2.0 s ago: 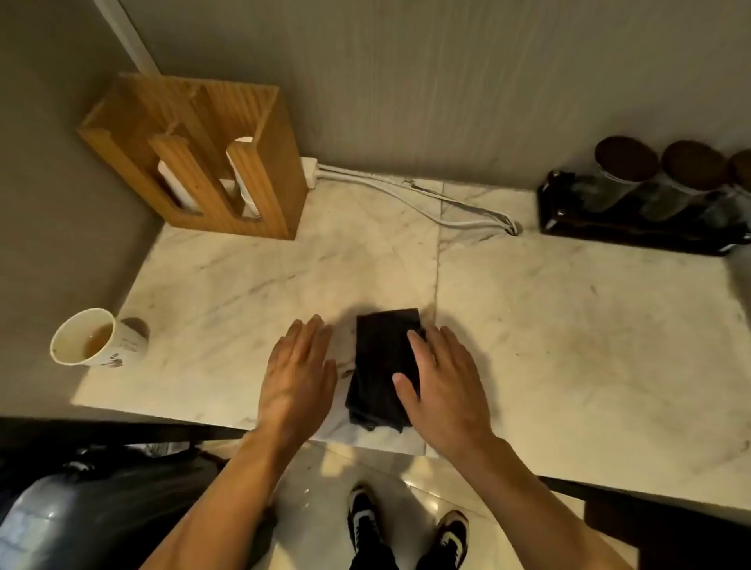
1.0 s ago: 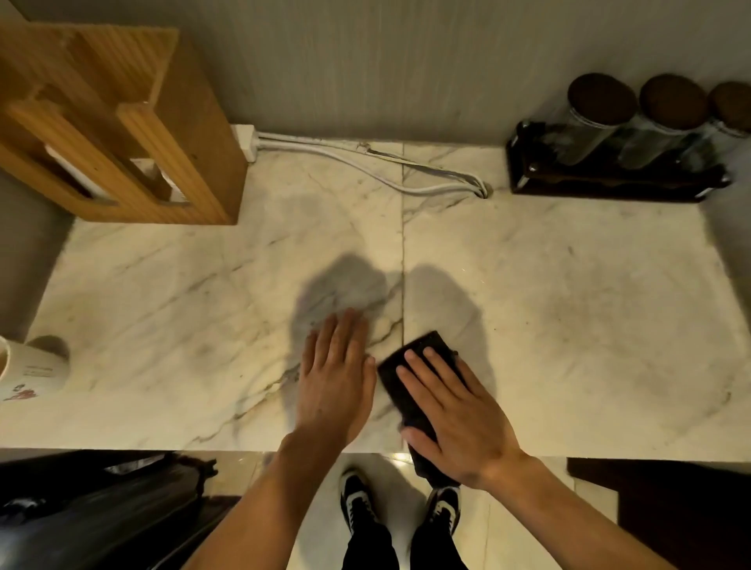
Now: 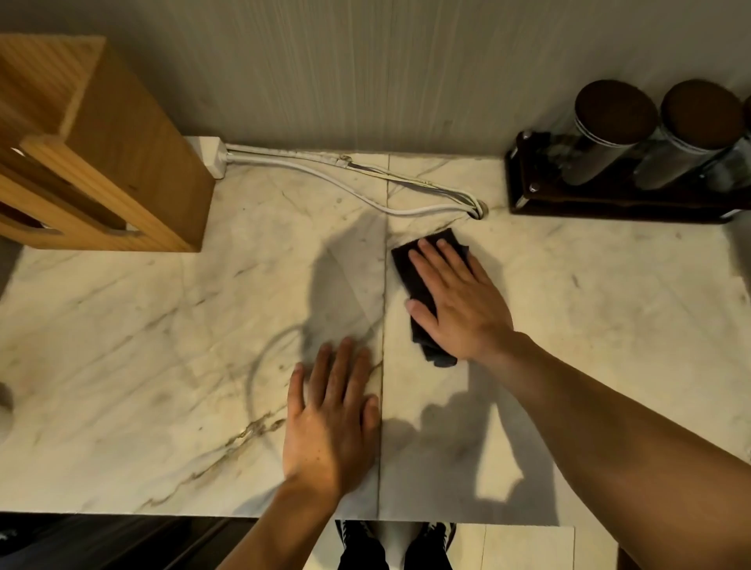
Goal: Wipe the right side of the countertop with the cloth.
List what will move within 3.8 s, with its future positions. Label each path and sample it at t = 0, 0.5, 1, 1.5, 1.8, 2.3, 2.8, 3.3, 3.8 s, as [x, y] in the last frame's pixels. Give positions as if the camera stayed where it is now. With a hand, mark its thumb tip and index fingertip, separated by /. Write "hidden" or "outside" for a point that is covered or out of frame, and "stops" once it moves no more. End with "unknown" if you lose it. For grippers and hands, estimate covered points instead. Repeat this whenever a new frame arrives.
black cloth: [437, 295] [482, 285] [511, 350] [528, 436] [542, 463] [565, 448] [559, 366] [554, 297] [571, 278]
left hand: [368, 396]/[358, 353] [365, 396]/[357, 355] [368, 395]/[357, 354] [371, 395]/[359, 349] [372, 398]/[360, 349] [417, 391]/[401, 344] [444, 384]/[426, 336] stops
right hand: [411, 297]/[418, 249] [457, 274]/[495, 242] [479, 333]/[532, 305] [488, 421]/[534, 378] [507, 463]/[529, 401] [542, 466]/[531, 396] [536, 377]/[534, 317] [530, 296]/[541, 247] [543, 263]/[576, 229]

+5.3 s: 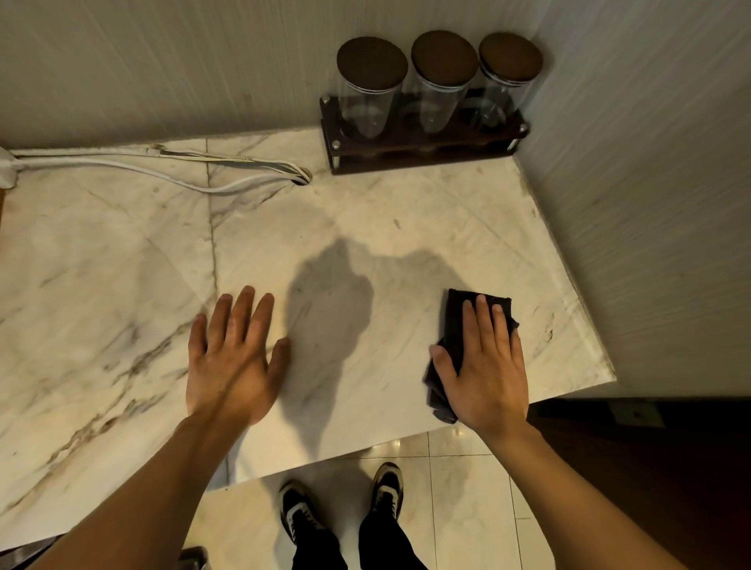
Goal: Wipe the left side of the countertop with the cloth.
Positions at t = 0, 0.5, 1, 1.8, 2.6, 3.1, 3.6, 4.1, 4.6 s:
black cloth: [472, 354] [496, 367] [505, 342] [469, 222] [485, 210] [513, 253] [537, 301] [554, 338] [565, 370]
left hand: [280, 336]/[263, 295] [288, 335]/[264, 298] [343, 339]/[316, 301] [344, 339]/[319, 301] [343, 337]/[318, 299] [344, 334]/[318, 295] [345, 332]/[319, 290] [344, 333]/[317, 292] [336, 343]/[315, 298]
right hand: [438, 344]/[472, 301] [472, 379]/[478, 323] [484, 360]/[475, 304] [445, 224]/[451, 184] [460, 196]/[489, 170] [489, 239]/[522, 212] [511, 287]/[545, 255] [535, 319]/[560, 288] [553, 357]/[577, 327]

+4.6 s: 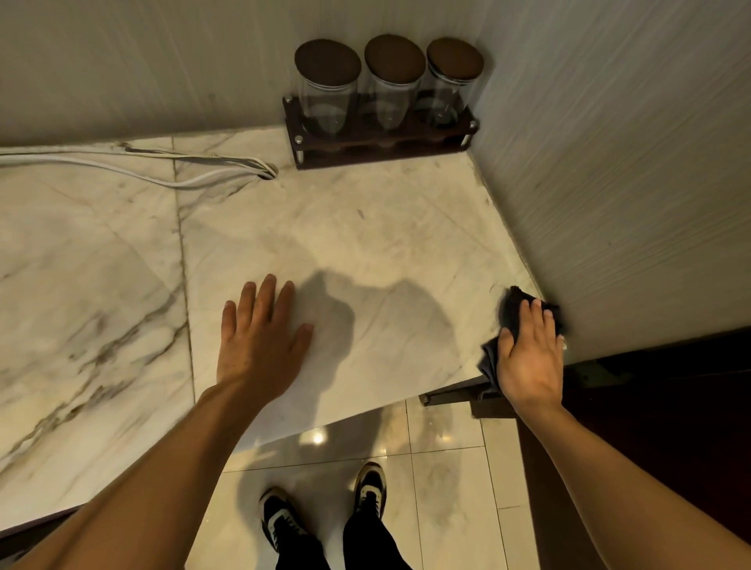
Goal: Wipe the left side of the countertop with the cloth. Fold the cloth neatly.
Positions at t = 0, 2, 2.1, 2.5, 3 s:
black cloth: [520, 341] [344, 479] [321, 467] [269, 430] [168, 406]
left hand: [305, 323]/[283, 283] [260, 399]/[272, 404] [249, 387]/[263, 392] [195, 407]/[208, 394] [99, 448]/[111, 443]
right hand: [508, 330]/[529, 301] [358, 393]/[310, 448] [377, 381]/[303, 447] [328, 441]/[314, 414] [211, 354]/[198, 331]

